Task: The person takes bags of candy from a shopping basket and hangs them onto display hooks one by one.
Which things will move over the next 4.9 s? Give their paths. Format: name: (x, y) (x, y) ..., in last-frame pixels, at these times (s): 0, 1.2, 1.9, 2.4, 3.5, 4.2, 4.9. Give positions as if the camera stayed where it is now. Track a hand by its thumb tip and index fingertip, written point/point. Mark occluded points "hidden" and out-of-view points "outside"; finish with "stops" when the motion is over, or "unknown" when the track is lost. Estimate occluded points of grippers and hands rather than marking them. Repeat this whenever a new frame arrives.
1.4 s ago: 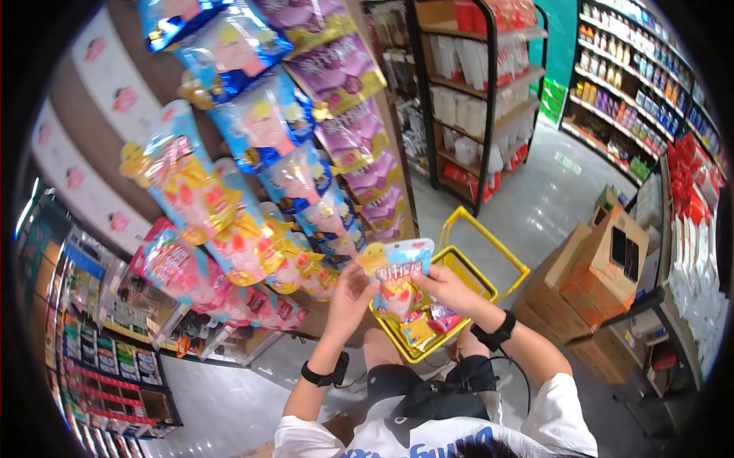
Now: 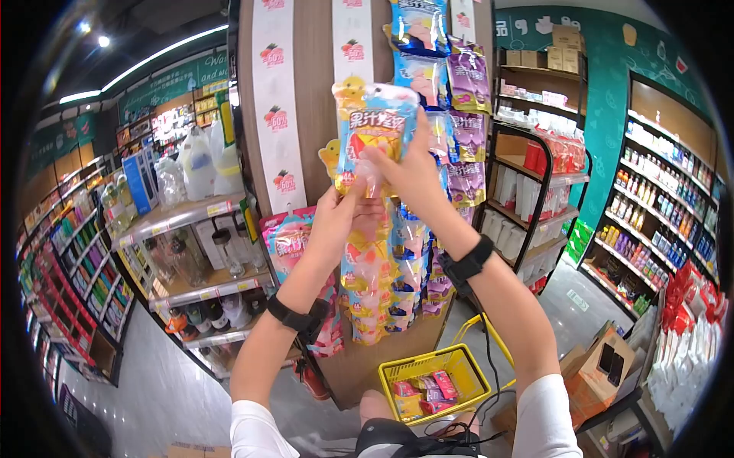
yellow and blue candy bag: (373, 137) (355, 124) (351, 116) (349, 116) (343, 119) (347, 113) (349, 112)
left hand: (360, 179)/(366, 186) (350, 155)/(355, 161) (350, 150)/(358, 157) (353, 151)/(359, 156) (352, 154)/(362, 158) (351, 148)/(363, 156) (354, 148)/(363, 158)
right hand: (369, 150)/(414, 111) (356, 133)/(365, 103) (353, 128)/(363, 95) (334, 114)/(339, 81) (334, 117)/(345, 83) (338, 109)/(348, 80) (337, 109)/(345, 81)

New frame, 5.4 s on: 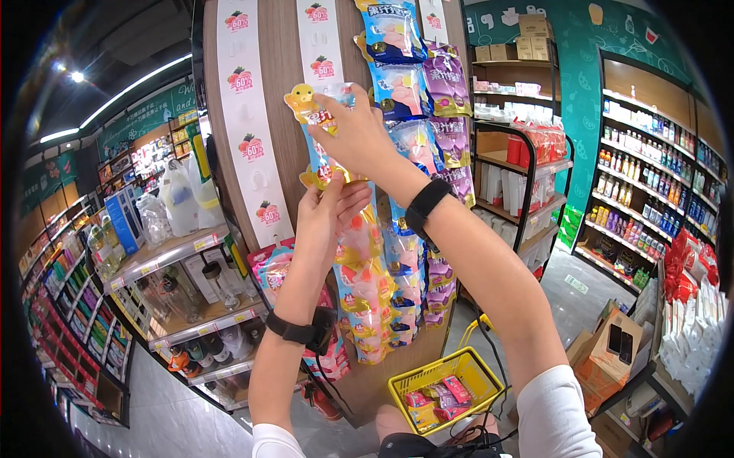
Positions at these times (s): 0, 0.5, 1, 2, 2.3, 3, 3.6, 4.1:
yellow and blue candy bag: (326, 132) (334, 142) (334, 145) (333, 135) stops
left hand: (336, 171)/(347, 179) (332, 187)/(342, 188) (327, 183)/(337, 188) (326, 169)/(340, 176) (329, 172)/(344, 179) (324, 175)/(339, 182) (327, 175)/(343, 183) (330, 179)/(341, 194)
right hand: (314, 131)/(325, 96) (332, 108)/(365, 85) (337, 94)/(342, 94) (333, 89)/(343, 91) stops

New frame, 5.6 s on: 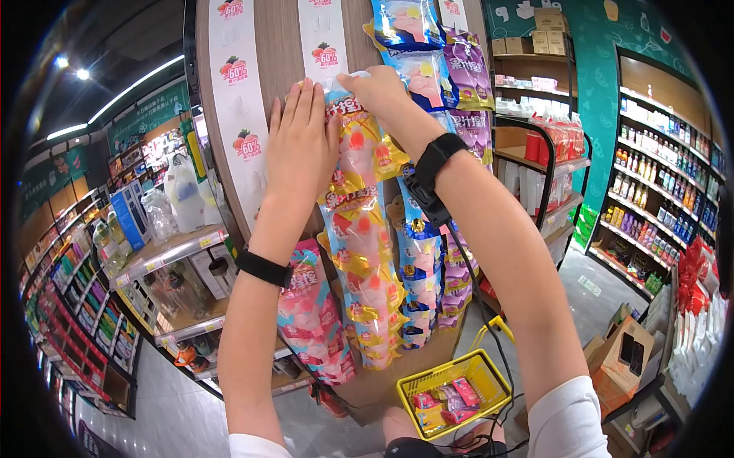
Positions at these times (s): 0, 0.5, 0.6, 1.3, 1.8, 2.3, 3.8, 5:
yellow and blue candy bag: (353, 137) (401, 159) stops
yellow and blue candy bag: (430, 418) (430, 418) (430, 418) (430, 418) (433, 415) (427, 418) (465, 383) (428, 194)
left hand: (335, 118)/(319, 87) (363, 241)/(357, 196) (386, 308)/(392, 273) (425, 401)/(427, 396) (432, 407)/(429, 408) (425, 413)/(424, 415) (452, 411)/(453, 393) (430, 270)/(420, 259)
right hand: (338, 80)/(358, 85) (388, 218)/(393, 168) (429, 311)/(408, 283) (557, 406)/(553, 406) (478, 382)/(475, 384) (464, 406)/(461, 409) (471, 383)/(464, 376) (455, 269)/(436, 229)

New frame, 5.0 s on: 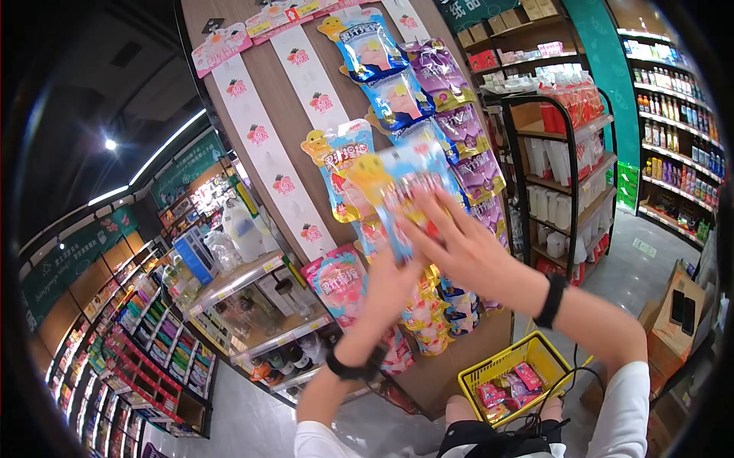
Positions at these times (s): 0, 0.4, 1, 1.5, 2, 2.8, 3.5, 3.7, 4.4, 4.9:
yellow and blue candy bag: (411, 192) (344, 110) (320, 105) (319, 102) (321, 99) (319, 97) (327, 114) (370, 189) stops
yellow and blue candy bag: hidden hidden hidden hidden hidden hidden hidden hidden (516, 385) (506, 399)
left hand: (422, 249)/(418, 243) (330, 145)/(321, 124) (347, 138)/(335, 111) (347, 137)/(330, 116) (347, 137)/(331, 114) (349, 135)/(325, 113) (349, 145)/(338, 115) (352, 166)/(325, 141) (490, 397)/(492, 395) (498, 411)/(496, 414)
right hand: (440, 245)/(408, 217) (361, 153)/(332, 108) (346, 133)/(317, 111) (349, 135)/(319, 109) (350, 129)/(324, 106) (345, 119)/(320, 97) (360, 148)/(340, 129) (407, 223)/(389, 207) (584, 362)/(582, 362) (581, 373)/(578, 375)

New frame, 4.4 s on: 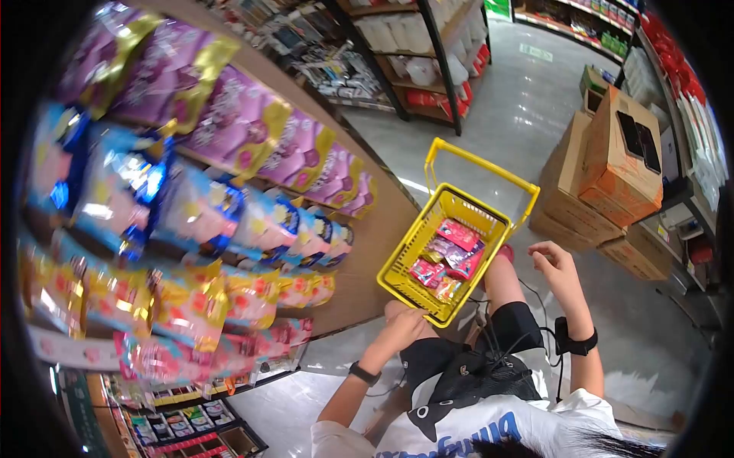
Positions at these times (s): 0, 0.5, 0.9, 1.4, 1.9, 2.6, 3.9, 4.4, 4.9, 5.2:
yellow and blue candy bag: (447, 290) (447, 279) (444, 276) (445, 278) (439, 229) (449, 278) hidden hidden hidden hidden
left hand: (423, 322)/(424, 314) (446, 294)/(446, 297) (445, 285)/(445, 287) (443, 286)/(444, 288) (435, 236)/(440, 233) (438, 327)/(437, 307) unknown
right hand: (536, 255)/(532, 251) (529, 243)/(526, 243) (523, 243)/(522, 245) (519, 239)/(519, 240) (512, 242)/(511, 241) (476, 326)/(478, 312) unknown

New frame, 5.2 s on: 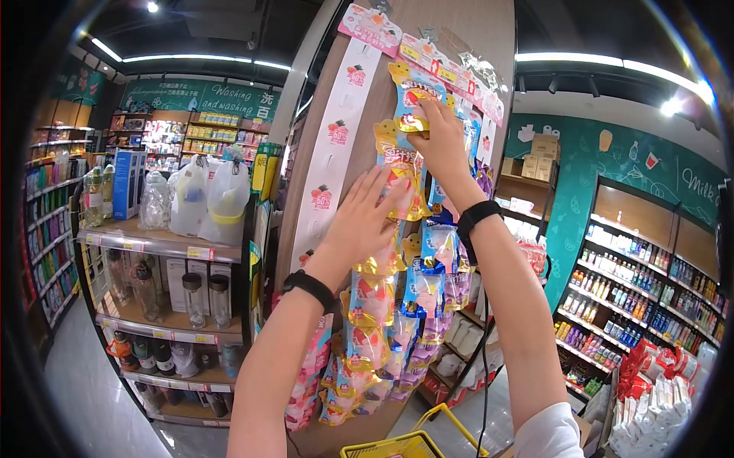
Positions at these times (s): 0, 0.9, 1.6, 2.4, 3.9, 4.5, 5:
yellow and blue candy bag: (420, 101) (413, 121) stops
pink candy bag: outside outside outside outside outside (422, 452) (423, 441)
left hand: (393, 221)/(407, 181) (394, 224)/(400, 185) (414, 445)/(414, 439) outside outside outside outside/(407, 435)
right hand: (412, 135)/(422, 103) (420, 270)/(414, 249) (475, 437)/(471, 436) outside outside (426, 455)/outside (436, 452)/(433, 450)

